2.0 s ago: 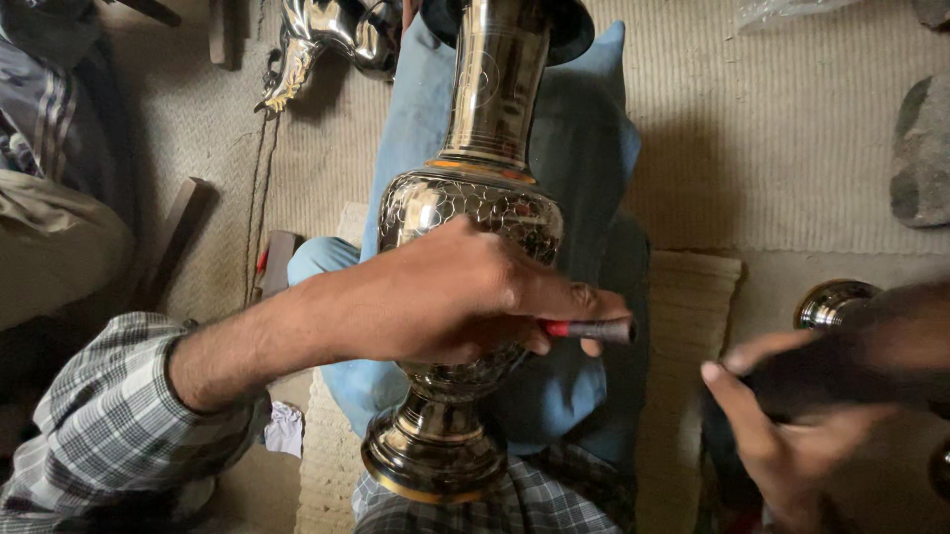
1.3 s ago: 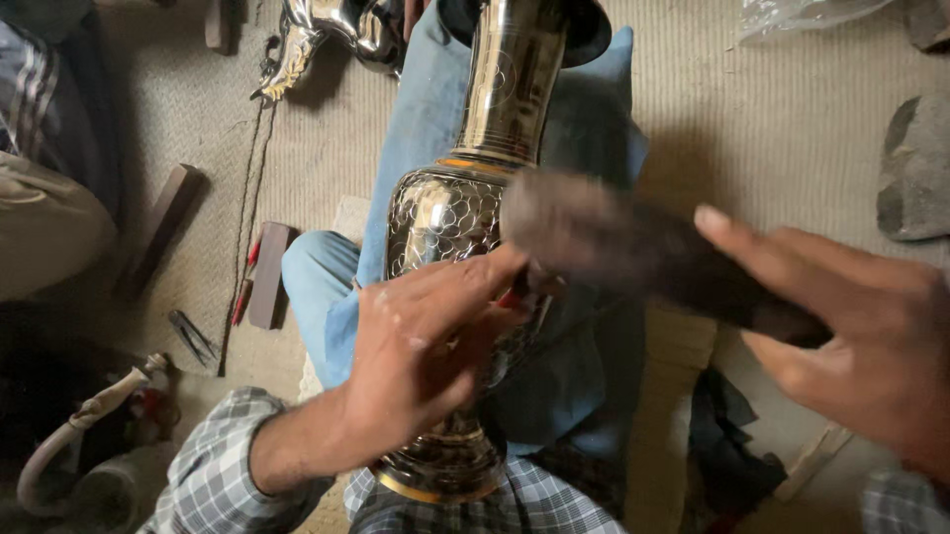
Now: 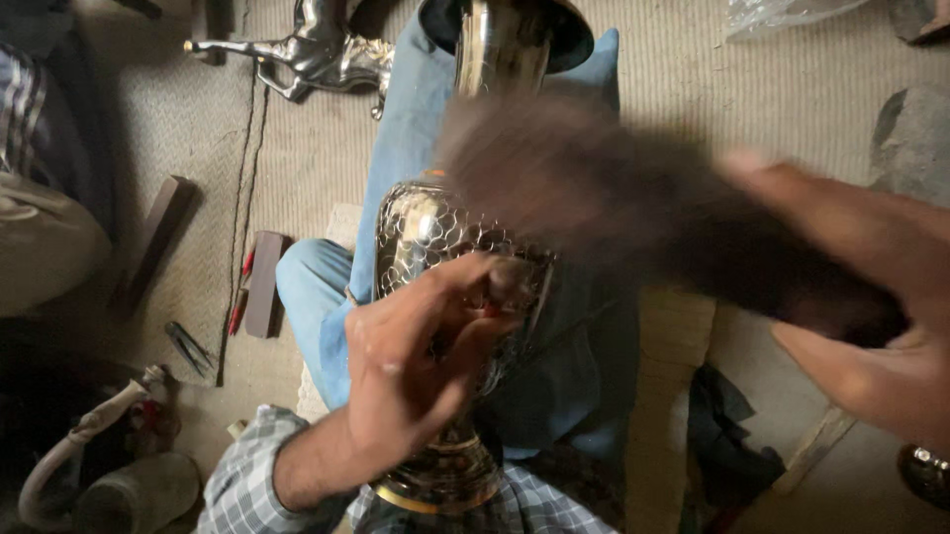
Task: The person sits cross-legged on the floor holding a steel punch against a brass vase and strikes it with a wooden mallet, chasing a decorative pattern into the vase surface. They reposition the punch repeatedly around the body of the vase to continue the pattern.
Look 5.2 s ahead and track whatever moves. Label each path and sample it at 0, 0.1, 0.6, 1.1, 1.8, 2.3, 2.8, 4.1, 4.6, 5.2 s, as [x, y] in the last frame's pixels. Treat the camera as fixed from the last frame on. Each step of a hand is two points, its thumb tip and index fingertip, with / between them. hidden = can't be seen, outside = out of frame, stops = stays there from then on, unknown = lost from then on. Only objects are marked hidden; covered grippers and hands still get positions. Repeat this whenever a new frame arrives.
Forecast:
steel punch with red band: [497, 297] [499, 308] [536, 304] [571, 307] [567, 306] [531, 290] [560, 305] [581, 313] [585, 327] [592, 319]
dark wooden mallet: [661, 220] [660, 254] [679, 269] [684, 314] [685, 294] [683, 229] [718, 250] [780, 265] [684, 345] [683, 357]
left hand: [487, 318]/[484, 268] [494, 319]/[501, 282] [488, 337]/[554, 257] [515, 321]/[602, 278] [526, 314]/[593, 275] [498, 320]/[536, 238] [504, 334]/[574, 273] [533, 329]/[602, 291] [549, 347]/[612, 313] [579, 341]/[629, 308]
right hand: [782, 304]/[736, 180] [776, 321]/[749, 187] [713, 356]/[721, 283] [659, 378]/[708, 311] [686, 360]/[720, 306] [714, 327]/[726, 251] [715, 359]/[722, 274] [692, 374]/[715, 323] [637, 393]/[675, 367] [628, 402]/[667, 371]

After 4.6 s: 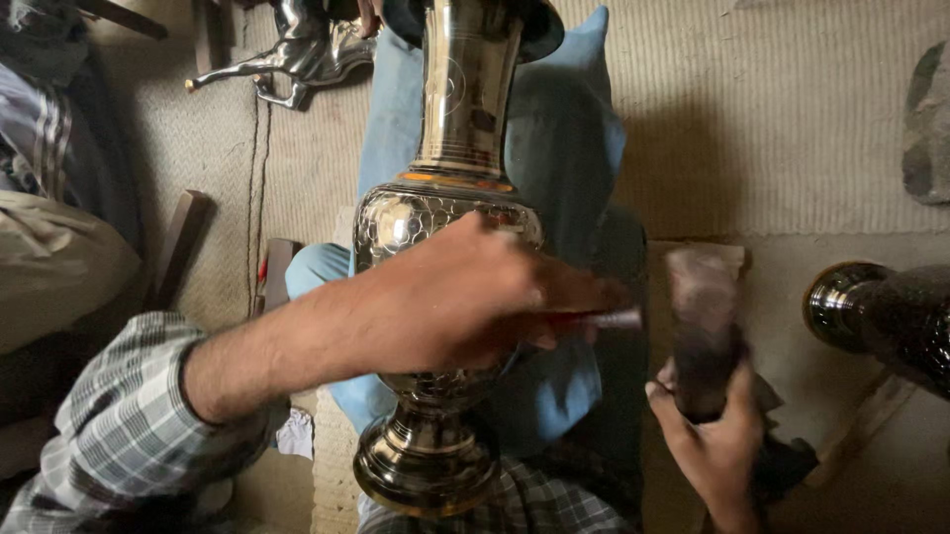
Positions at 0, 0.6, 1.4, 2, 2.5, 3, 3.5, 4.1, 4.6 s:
steel punch with red band: [586, 320] [590, 312] [588, 339] [593, 323] [477, 290] [522, 296] [476, 303] [473, 294] hidden
dark wooden mallet: [704, 334] [703, 346] [682, 359] [692, 350] [726, 319] [949, 256] [644, 266] [678, 163] [844, 289]
left hand: [550, 342]/[614, 305] [577, 336]/[629, 300] [569, 366]/[615, 342] [549, 318]/[635, 309] [483, 317]/[485, 251] [490, 323]/[529, 254] [490, 307]/[466, 277] [487, 323]/[456, 278] [392, 507]/[363, 468]
right hand: [655, 385]/[694, 357] [646, 395]/[686, 361] [639, 400]/[666, 385] [647, 395]/[691, 370] [653, 360]/[683, 354] [773, 357]/[741, 349] [801, 328]/[709, 213] [786, 314]/[760, 142] [681, 358]/[707, 330]

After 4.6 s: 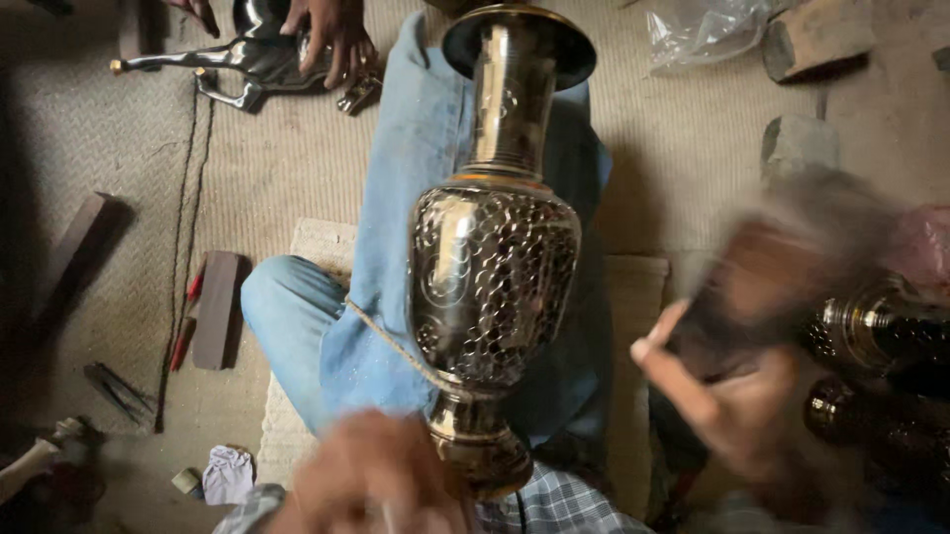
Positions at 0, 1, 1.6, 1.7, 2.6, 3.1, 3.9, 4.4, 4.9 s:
steel punch with red band: hidden hidden [345, 348] [348, 344] [401, 285] [464, 237] [488, 236] [538, 250] [593, 286]
dark wooden mallet: [764, 282] [771, 452] [768, 438] [771, 438] [701, 339] [788, 371] [810, 359] [867, 384] [933, 438]
left hand: [431, 508]/[402, 471] outside [373, 363]/[352, 339] [374, 358]/[355, 334] [427, 310]/[411, 272] [475, 267]/[480, 218] [504, 268]/[494, 188] [553, 280]/[582, 200] [568, 321]/[644, 261]
right hand: [645, 348]/[672, 320] [602, 387]/[712, 360] [605, 382]/[710, 349] [605, 383]/[710, 347] [604, 392]/[634, 358] [647, 410]/[676, 399] [659, 405]/[680, 403] [702, 425]/[748, 395] [806, 446]/[856, 419]

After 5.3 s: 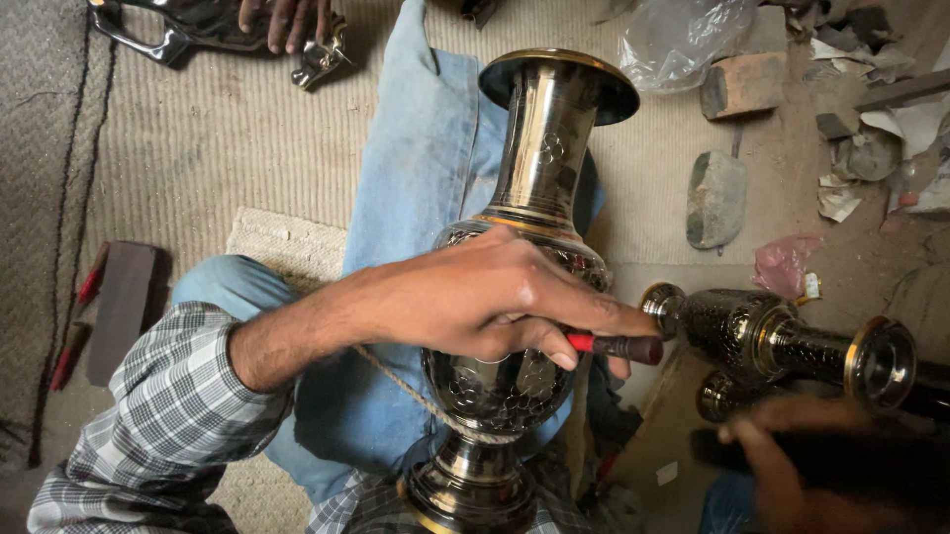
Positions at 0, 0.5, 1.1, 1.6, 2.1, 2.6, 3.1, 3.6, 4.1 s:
steel punch with red band: [606, 346] [580, 307] [527, 291] [512, 297] [571, 303] [617, 354] [614, 402] [612, 374] [574, 333]
dark wooden mallet: [831, 457] [825, 264] [714, 201] [659, 228] [914, 308] [846, 354] [770, 469] [854, 406] [722, 319]
left hand: [580, 370]/[659, 326] [543, 325]/[601, 273] [534, 311]/[533, 235] [531, 318]/[512, 262] [561, 328]/[598, 259] [584, 363]/[665, 331] [578, 417]/[683, 420] [572, 373]/[657, 352] [560, 341]/[615, 292]
right hand: [738, 419]/[769, 410] [761, 377]/[780, 306] [735, 294]/[743, 168] [759, 311]/[685, 206] [809, 335]/[840, 315] [728, 407]/[767, 358] [731, 451]/[722, 424] [729, 405]/[749, 396] [756, 363]/[783, 314]

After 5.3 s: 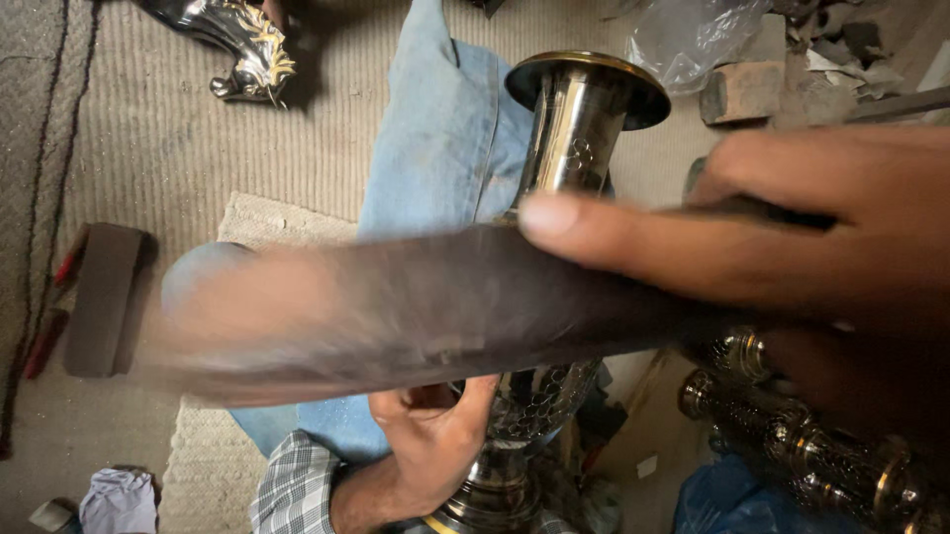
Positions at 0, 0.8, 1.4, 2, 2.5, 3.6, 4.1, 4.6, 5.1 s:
steel punch with red band: hidden [504, 282] [527, 291] [551, 300] [588, 292] [626, 345] [630, 379] [547, 282] [554, 302]
dark wooden mallet: [460, 309] [700, 232] [607, 265] [698, 195] [709, 278] [791, 346] [715, 404] [718, 329] [672, 270]
left hand: [494, 356]/[429, 326] [539, 295]/[489, 245] [535, 320]/[476, 298] [562, 314]/[543, 264] [570, 322]/[602, 248] [579, 358]/[663, 325] [581, 384]/[691, 376] [560, 320]/[573, 231] [563, 311]/[567, 249]
right hand: [697, 278]/[545, 223] [759, 314]/[762, 200] [762, 278]/[653, 209] [791, 302]/[775, 168] [756, 350]/[747, 261] [699, 404]/[734, 362] [698, 430]/[712, 409] [705, 374]/[759, 319] [770, 331]/[766, 264]

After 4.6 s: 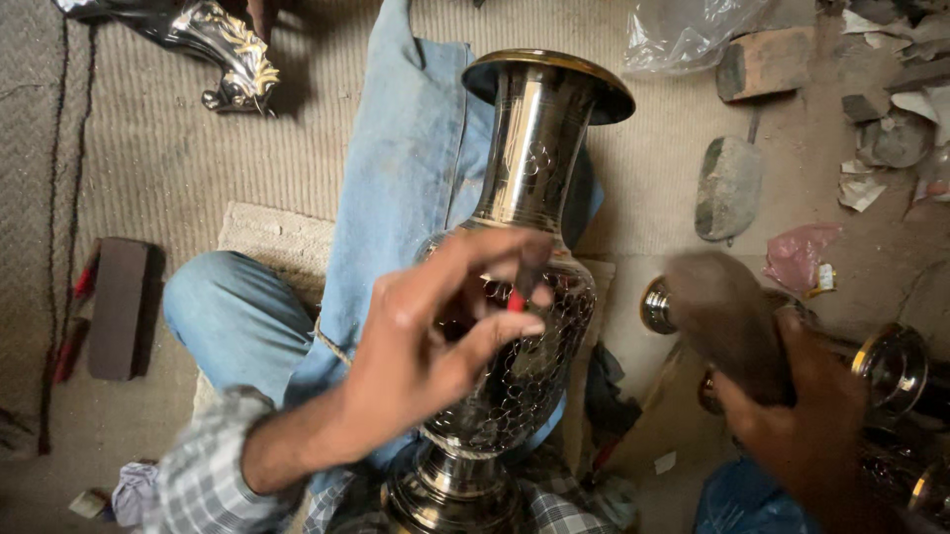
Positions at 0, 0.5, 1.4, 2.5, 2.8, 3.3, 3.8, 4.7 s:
steel punch with red band: [521, 289] [527, 311] [483, 321] [526, 306] [523, 322] [494, 328] [507, 319] [608, 388]
dark wooden mallet: [730, 326] [675, 266] [647, 246] [736, 246] [681, 268] [642, 263] [671, 234] [823, 429]
left hand: [537, 327]/[545, 236] [537, 320]/[538, 256] [517, 333]/[466, 298] [529, 334]/[537, 258] [534, 340]/[533, 267] [506, 337]/[492, 295] [520, 339]/[501, 282] [557, 381]/[662, 372]
right hand: [717, 373]/[775, 316] [782, 330]/[776, 258] [791, 308]/[666, 228] [804, 320]/[777, 250] [774, 312]/[778, 211] [769, 329]/[709, 217] [770, 314]/[741, 200] [733, 429]/[771, 406]

